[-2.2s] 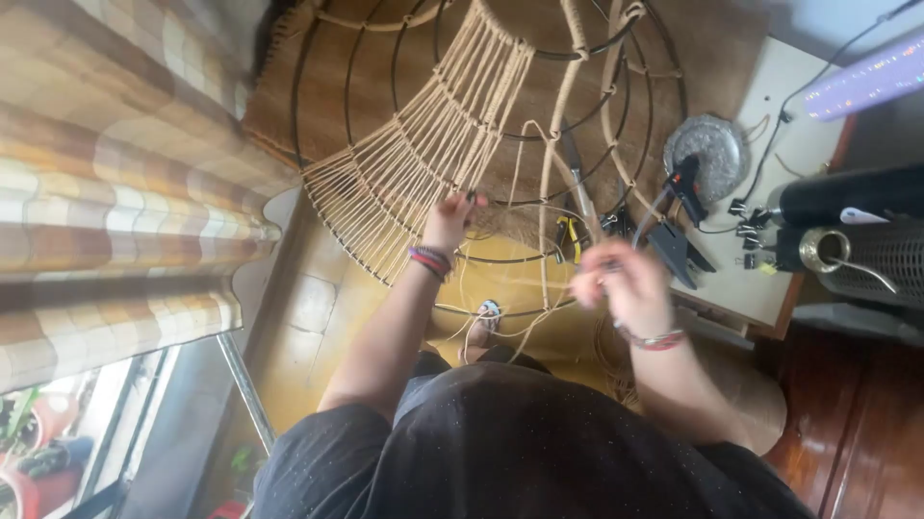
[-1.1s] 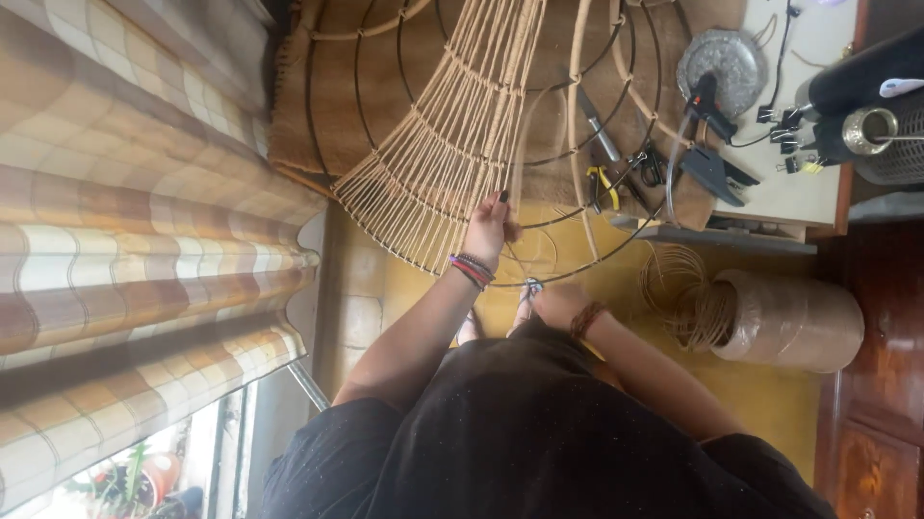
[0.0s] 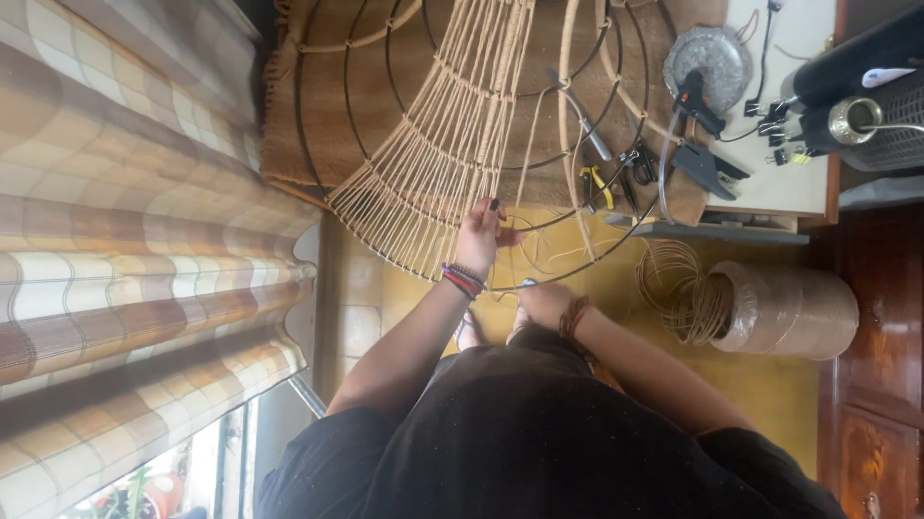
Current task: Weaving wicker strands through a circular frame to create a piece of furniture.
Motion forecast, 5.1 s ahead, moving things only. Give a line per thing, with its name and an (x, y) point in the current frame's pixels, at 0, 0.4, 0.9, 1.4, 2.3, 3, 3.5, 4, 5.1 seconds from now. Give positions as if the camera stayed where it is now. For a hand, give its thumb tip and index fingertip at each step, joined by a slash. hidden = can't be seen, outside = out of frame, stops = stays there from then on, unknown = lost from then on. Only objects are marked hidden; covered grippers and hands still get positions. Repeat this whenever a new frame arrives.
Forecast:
long tan wicker strand: (523, 259) (535, 176) (522, 207) (565, 93) (586, 77) (615, 87) (577, 251) (561, 289) (573, 276)
left hand: (495, 203)/(508, 218) (494, 203)/(506, 217) (497, 207)/(508, 221) (497, 182)/(513, 187) (501, 170)/(516, 184) (532, 148)/(537, 153) (505, 173)/(520, 175) (503, 250)/(521, 270) (517, 249)/(518, 254)
right hand: (527, 293)/(532, 298) (562, 95)/(554, 111) (531, 249)/(530, 246) (553, 174)/(556, 143) (511, 160)/(519, 175) (515, 167)/(516, 168) (603, 214)/(591, 212) (550, 322)/(555, 330) (578, 206)/(564, 206)

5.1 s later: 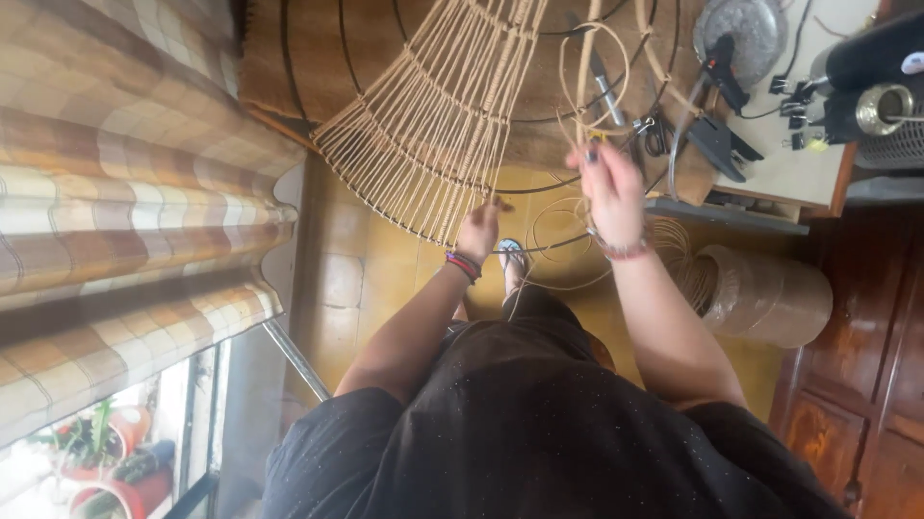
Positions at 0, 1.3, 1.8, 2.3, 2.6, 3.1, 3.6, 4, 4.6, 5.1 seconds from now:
long tan wicker strand: (566, 238) (530, 104) (530, 151) (554, 274) (524, 369) (540, 338) (534, 264) (549, 263) (526, 284) (533, 216)
left hand: (509, 204)/(509, 209) (483, 181)/(490, 174) (487, 194)/(496, 182) (504, 205)/(515, 207) (491, 253)/(504, 257) (519, 285)/(506, 286) (494, 259)/(504, 268) (487, 268)/(502, 273) (489, 267)/(498, 275) (499, 202)/(500, 203)
right hand: (584, 159)/(568, 158) (488, 189)/(485, 190) (509, 153)/(507, 158) (576, 242)/(561, 240) (548, 321)/(540, 318) (525, 273)/(519, 260) (559, 294)/(553, 287) (574, 258)/(568, 257) (525, 263)/(522, 253) (492, 252)/(493, 255)

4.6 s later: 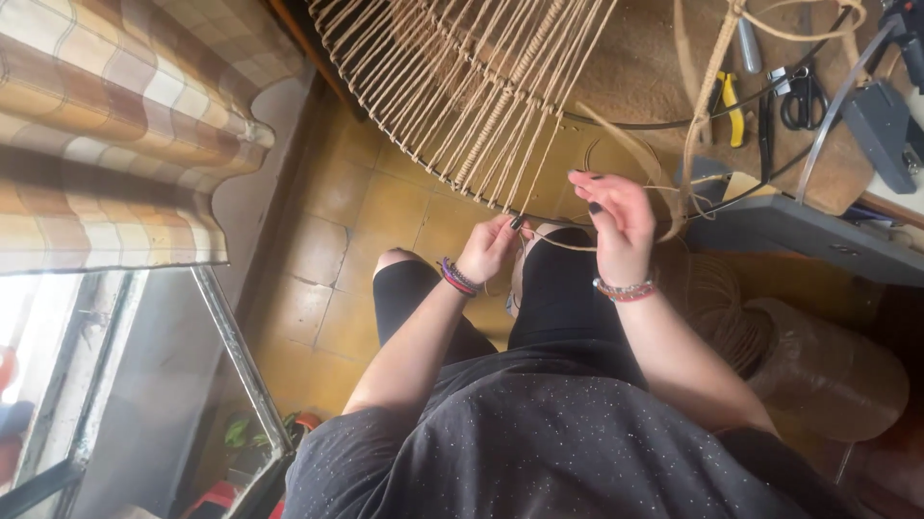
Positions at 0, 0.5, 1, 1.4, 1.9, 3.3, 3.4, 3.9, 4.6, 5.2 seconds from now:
long tan wicker strand: (577, 247) (595, 164) (558, 258) (630, 296) (575, 200) (615, 224) (592, 222) (663, 69) (689, 152) (648, 156)
left hand: (519, 217)/(530, 234) (544, 146)/(545, 149) (490, 205)/(533, 217) (512, 223)/(527, 228) (540, 146)/(551, 164) (562, 164)/(562, 158) (561, 174)/(560, 168) (556, 184)/(545, 178) (580, 98)/(593, 106) (556, 133)/(563, 154)
right hand: (591, 201)/(592, 180) (528, 198)/(528, 203) (570, 276)/(558, 272) (737, 260)/(752, 235) (575, 196)/(561, 189) (593, 72)/(590, 69) (603, 68)/(595, 68) (619, 52)/(608, 52) (779, 134)/(768, 123) outside

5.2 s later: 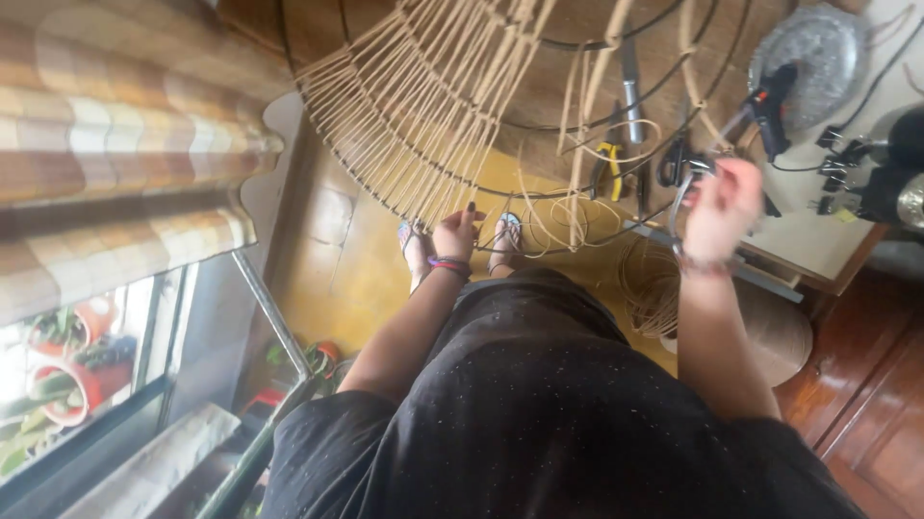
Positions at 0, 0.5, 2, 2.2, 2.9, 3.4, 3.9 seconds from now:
long tan wicker strand: (541, 223) (539, 192) (612, 241) (603, 228) (489, 306) (457, 325) (485, 264)
black binder clip: (700, 167) (487, 188) (469, 185) stops
left hand: (472, 205)/(481, 215) (471, 207)/(479, 214) (544, 279)/(547, 281) (548, 261)/(583, 230) (450, 345)/(461, 354) (440, 322)/(459, 316) (427, 263)/(430, 264)
right hand: (707, 170)/(710, 159) (494, 193)/(489, 189) (725, 121)/(668, 116) (640, 243)/(621, 236) (471, 342)/(461, 342) (477, 350)/(455, 344) (528, 284)/(525, 266)

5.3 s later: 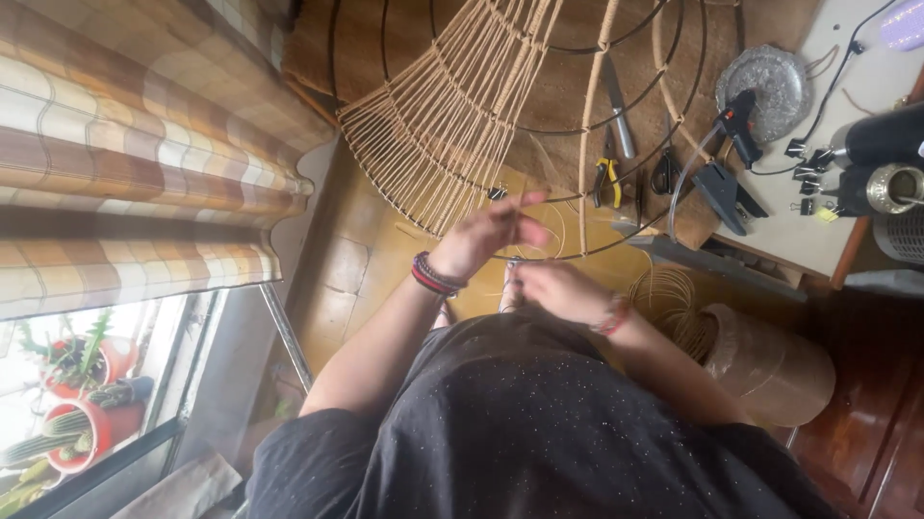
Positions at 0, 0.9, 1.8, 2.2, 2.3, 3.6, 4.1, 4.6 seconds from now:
long tan wicker strand: (531, 238) (538, 229) (526, 253) (518, 281) (508, 277) (493, 284) (497, 288) (507, 276)
left hand: (512, 227)/(539, 225) (502, 233)/(524, 213) (527, 194)/(531, 189) (487, 286)/(493, 287) (456, 293)/(464, 294) (502, 264)/(522, 272) (501, 274)/(511, 298) (491, 287)/(493, 303)
right hand: (530, 274)/(514, 273) (563, 248)/(557, 236) (527, 311)/(511, 310) (587, 241)/(560, 238) (603, 242)/(585, 242) (496, 310)/(491, 298) (498, 309)/(482, 305) (499, 305)/(491, 291)

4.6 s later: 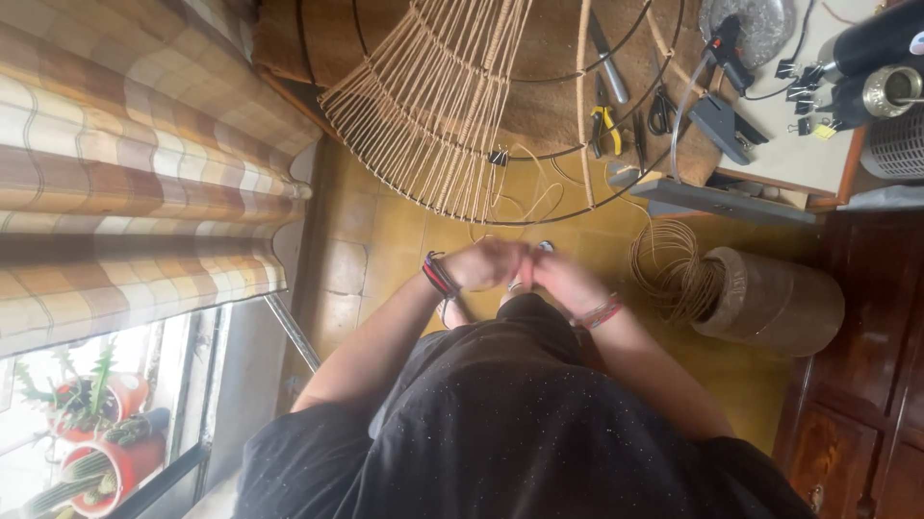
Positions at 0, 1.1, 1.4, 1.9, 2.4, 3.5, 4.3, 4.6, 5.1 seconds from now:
long tan wicker strand: (525, 238) (569, 251) (530, 229) (517, 250) (546, 272) (525, 253) (525, 258) (509, 244) (517, 175)
left hand: (509, 253)/(514, 269) (481, 225)/(486, 201) (554, 175)/(568, 192) (523, 235)/(552, 214) (521, 289)/(528, 283) (515, 268)/(540, 270) (522, 231)/(533, 238) (503, 242)/(519, 230) (497, 208)/(488, 197)
right hand: (523, 267)/(512, 255) (613, 196)/(603, 194) (538, 257)/(533, 257) (526, 283)/(531, 286) (567, 256)/(553, 260) (555, 257)/(537, 251) (537, 265)/(527, 263) (541, 259)/(526, 257) (540, 158)/(532, 148)

